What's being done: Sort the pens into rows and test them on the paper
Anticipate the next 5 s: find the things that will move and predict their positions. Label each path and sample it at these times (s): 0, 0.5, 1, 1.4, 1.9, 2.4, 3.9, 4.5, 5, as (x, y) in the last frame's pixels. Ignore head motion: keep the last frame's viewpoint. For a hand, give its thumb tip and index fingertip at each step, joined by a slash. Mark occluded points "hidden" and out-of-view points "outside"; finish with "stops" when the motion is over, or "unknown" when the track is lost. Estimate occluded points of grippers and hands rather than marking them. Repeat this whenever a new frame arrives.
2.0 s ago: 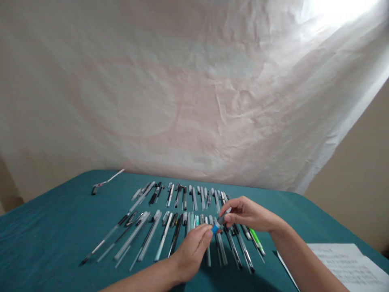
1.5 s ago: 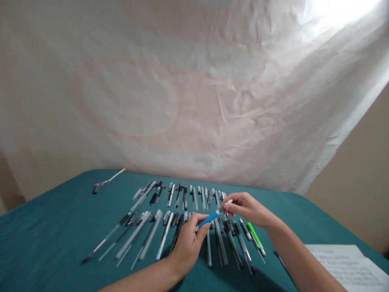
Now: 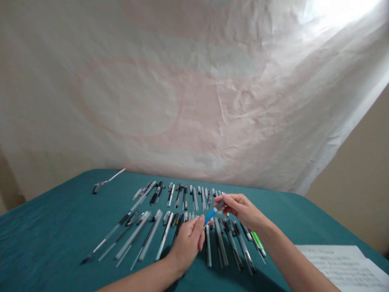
blue and white pen: (210, 215) (210, 214) (207, 211) (208, 216) (206, 212) (206, 214) (207, 214) (207, 215) (213, 202)
left hand: (204, 217)/(209, 233) (205, 221)/(209, 224) (203, 218)/(207, 209) (206, 222)/(210, 214) (203, 219)/(206, 213) (204, 220)/(207, 215) (205, 221)/(208, 215) (204, 221)/(207, 215) (209, 227)/(206, 206)
right hand: (225, 197)/(215, 202) (223, 198)/(214, 204) (223, 195)/(215, 193) (221, 197)/(219, 206) (221, 198)/(218, 200) (222, 198)/(218, 202) (223, 201)/(220, 204) (222, 203)/(217, 203) (228, 193)/(223, 194)

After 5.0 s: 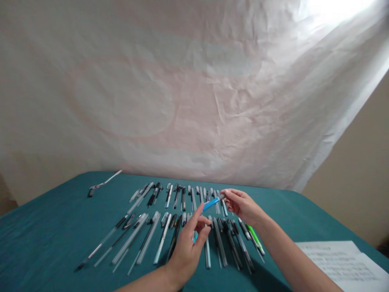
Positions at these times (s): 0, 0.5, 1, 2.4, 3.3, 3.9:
blue and white pen: (211, 204) (220, 219) (218, 228) (299, 240) (303, 228) (313, 250)
white paper sheets with writing: (339, 266) (339, 266) (339, 266) outside (333, 276) (333, 276)
left hand: (207, 229)/(204, 208) (218, 252)/(222, 229) (223, 264)/(229, 256) (228, 262)/(237, 258) (223, 258)/(236, 258) (223, 256)/(236, 257)
right hand: (226, 193)/(221, 195) (225, 196)/(220, 198) (220, 203)/(223, 200) (304, 251)/(283, 232) (290, 223)/(280, 219) (291, 242)/(291, 244)

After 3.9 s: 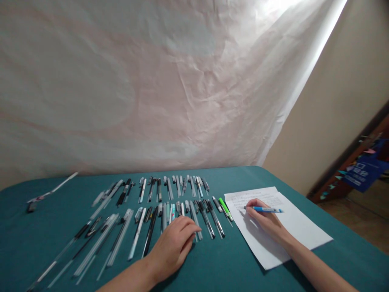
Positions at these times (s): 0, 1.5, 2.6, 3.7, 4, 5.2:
blue and white pen: (264, 210) (267, 206) (269, 207) hidden (140, 231) (181, 181)
left hand: (192, 236)/(204, 234) (195, 237)/(203, 238) (195, 236)/(203, 239) (205, 277)/(214, 249) (194, 259)/(198, 252) (189, 246)/(193, 225)
right hand: (249, 208)/(249, 210) (251, 209)/(255, 215) (252, 210)/(255, 214) (206, 219)/(206, 221) (183, 210)/(187, 212) (209, 177)/(210, 178)

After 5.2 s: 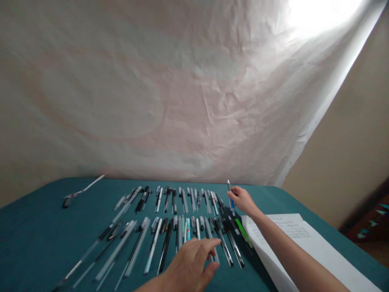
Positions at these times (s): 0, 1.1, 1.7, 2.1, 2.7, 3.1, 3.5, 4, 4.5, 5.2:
blue and white pen: (231, 199) (226, 189) (238, 198) stops
translucent pen barrel: hidden hidden hidden hidden (199, 229) (208, 220) (212, 217) (210, 223) stops
black ink refill: hidden hidden hidden hidden (201, 216) (217, 196) (229, 189) (218, 202) (215, 206) (215, 209)
left hand: (215, 267)/(220, 244) (213, 262)/(219, 249) (212, 262)/(220, 252) (212, 261)/(218, 251) (203, 234)/(199, 227) (206, 238)/(209, 234) (206, 237)/(211, 233) (205, 237)/(210, 234) stops
right hand: (228, 192)/(229, 193) (221, 199)/(224, 194) (225, 206)/(226, 208) (222, 203)/(224, 205) (201, 230)/(202, 230) (212, 205)/(213, 207) (224, 195)/(227, 198) (216, 206)/(218, 209) (229, 193)/(228, 197) (225, 205)/(219, 192)

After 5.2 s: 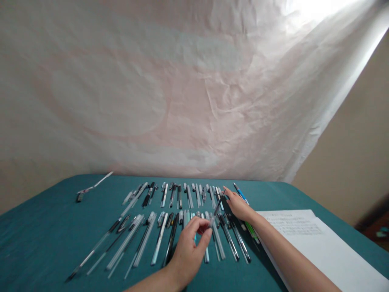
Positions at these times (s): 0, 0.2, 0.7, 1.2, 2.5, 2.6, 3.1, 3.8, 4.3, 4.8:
right hand: (230, 201)/(224, 187) (229, 201)/(224, 188) (227, 200)/(224, 186) (227, 199)/(223, 188) (232, 183)/(227, 183) (234, 181)/(229, 183) (232, 184)/(228, 185) (227, 191)/(224, 194) (224, 187)/(224, 189) (220, 192)/(221, 190)

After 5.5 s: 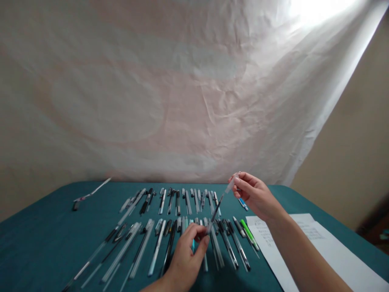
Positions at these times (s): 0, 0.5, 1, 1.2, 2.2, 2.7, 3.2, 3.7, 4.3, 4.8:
translucent pen front section: (231, 184) (224, 195) (218, 204) (218, 204) (220, 204) (220, 204) (220, 206) (219, 205) stops
right hand: (237, 180)/(234, 180) (226, 191)/(225, 190) (220, 199)/(218, 198) (219, 201)/(219, 200) (226, 197)/(217, 195) (226, 197)/(219, 197) (224, 197)/(222, 202) (224, 196)/(218, 199) (222, 196)/(215, 199) (219, 197)/(217, 200)

